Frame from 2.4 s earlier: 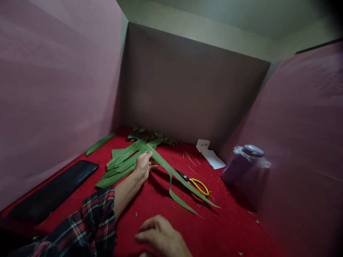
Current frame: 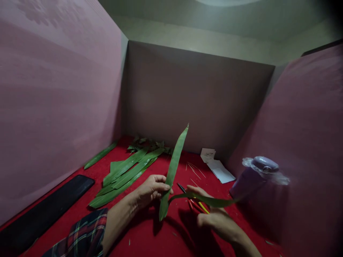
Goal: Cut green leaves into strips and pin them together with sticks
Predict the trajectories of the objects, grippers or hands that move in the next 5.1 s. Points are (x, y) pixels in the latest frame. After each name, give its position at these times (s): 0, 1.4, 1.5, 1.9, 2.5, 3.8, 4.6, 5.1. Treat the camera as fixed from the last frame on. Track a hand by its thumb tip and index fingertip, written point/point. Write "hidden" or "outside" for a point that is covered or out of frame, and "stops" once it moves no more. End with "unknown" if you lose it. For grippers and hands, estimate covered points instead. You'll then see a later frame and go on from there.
long split green leaf: (171, 178) (165, 170) (166, 171) (168, 175) (168, 172) (168, 175) (166, 176) (165, 174)
red and yellow scissors: (195, 203) (188, 204) (188, 205) (187, 207) stops
left hand: (170, 188)/(170, 186) (171, 180)/(168, 179) (171, 178)/(168, 181) (174, 181)/(170, 185) (175, 187)/(174, 185) (173, 180)/(173, 184) (169, 175)/(167, 179) (171, 177)/(169, 180)
right hand: (195, 211)/(188, 189) (184, 212)/(183, 191) (183, 210)/(183, 192) (181, 207)/(181, 192) (181, 209)/(180, 193) (179, 209)/(180, 193) (179, 212)/(178, 194) (180, 215)/(178, 195)

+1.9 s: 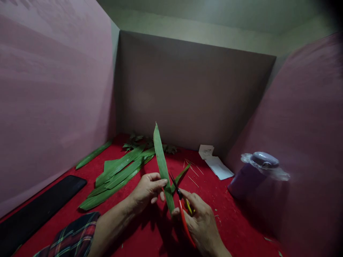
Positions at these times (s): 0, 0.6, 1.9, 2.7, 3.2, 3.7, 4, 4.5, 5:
left hand: (169, 180)/(166, 184) (170, 186)/(169, 184) (169, 179)/(169, 183) (164, 174)/(162, 178) (166, 176)/(164, 179) (165, 173)/(162, 176) (166, 175)/(164, 178) stops
right hand: (176, 207)/(177, 191) (176, 209)/(176, 192) (175, 209)/(176, 192) (175, 212)/(174, 193) (175, 216)/(174, 194) (176, 217)/(175, 194) (175, 216)/(175, 193) (177, 210)/(175, 193) (175, 211)/(174, 194)

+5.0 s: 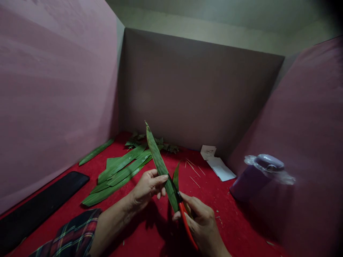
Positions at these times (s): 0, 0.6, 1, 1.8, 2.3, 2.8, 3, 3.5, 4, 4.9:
long split green leaf: (164, 173) (164, 173) (165, 174) (166, 176) (163, 174) (164, 175) (165, 175) (165, 177) (166, 177) (169, 194)
red and yellow scissors: (183, 208) (183, 207) (185, 208) (183, 208) (183, 208) (184, 208) (183, 208) (183, 209) (183, 211) (197, 199)
right hand: (177, 211)/(176, 194) (177, 217)/(176, 194) (176, 216)/(176, 195) (177, 211)/(176, 195) (176, 214)/(176, 197) (177, 215)/(176, 195) (177, 212)/(175, 196) (176, 212)/(174, 197) (176, 213)/(174, 196) (197, 200)/(197, 196)

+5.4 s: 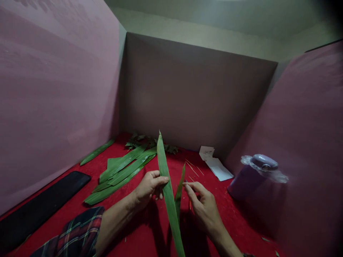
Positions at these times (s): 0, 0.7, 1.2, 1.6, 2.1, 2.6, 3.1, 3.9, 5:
long split green leaf: (170, 197) (169, 198) (169, 194) (167, 197) (170, 204) (170, 208) stops
red and yellow scissors: (193, 203) (193, 203) (193, 203) (193, 203) (193, 203) (193, 203) (193, 203) (193, 203) (199, 214)
left hand: (170, 178)/(168, 182) (171, 181)/(169, 185) (168, 175)/(165, 179) (165, 171)/(165, 173) (170, 177)/(168, 179) (173, 184)/(170, 186) stops
right hand: (187, 186)/(182, 188) (182, 178)/(183, 186) unknown

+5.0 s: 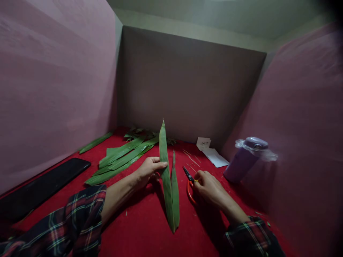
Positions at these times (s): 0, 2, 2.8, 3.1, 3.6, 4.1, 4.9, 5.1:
long split green leaf: (168, 187) (170, 199) (174, 195) (173, 192) (174, 191) (175, 198) stops
red and yellow scissors: (193, 183) (185, 184) (182, 185) (181, 185) (182, 186) (190, 180) (189, 178) (196, 177)
left hand: (169, 163)/(167, 167) (167, 170)/(162, 165) (168, 168)/(165, 164) (165, 169)/(163, 165) (167, 168)/(164, 164) (172, 168)/(170, 168) (174, 172)/(171, 171) (173, 172)/(171, 171)
right hand: (197, 180)/(194, 181) (176, 182)/(181, 177) (174, 188)/(179, 178) (171, 192)/(178, 180) (173, 189)/(178, 181) (181, 175)/(184, 168) (180, 172)/(185, 166) (187, 169)/(192, 165)

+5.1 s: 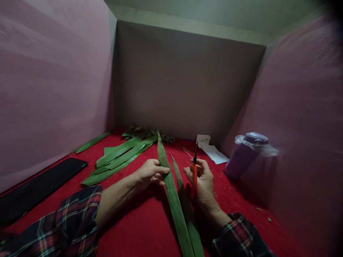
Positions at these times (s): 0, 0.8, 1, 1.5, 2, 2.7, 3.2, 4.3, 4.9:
long split green leaf: (174, 198) (173, 195) (174, 195) (174, 194) (175, 191) stops
red and yellow scissors: (195, 174) (184, 185) (187, 185) (185, 185) (184, 186) stops
left hand: (172, 170)/(170, 169) (167, 166)/(165, 164) (168, 165)/(165, 163) (168, 164)/(166, 163) (168, 165)/(168, 164) (170, 165)/(169, 165) (170, 166)/(169, 166) (170, 165)/(170, 165) (167, 159)/(166, 161)
right hand: (186, 166)/(191, 162) (174, 188)/(181, 181) (176, 182)/(183, 178) (174, 185)/(180, 181) (174, 183)/(180, 180) (173, 184)/(180, 182) (173, 184)/(180, 183) (173, 184)/(180, 187) (173, 187)/(178, 187)

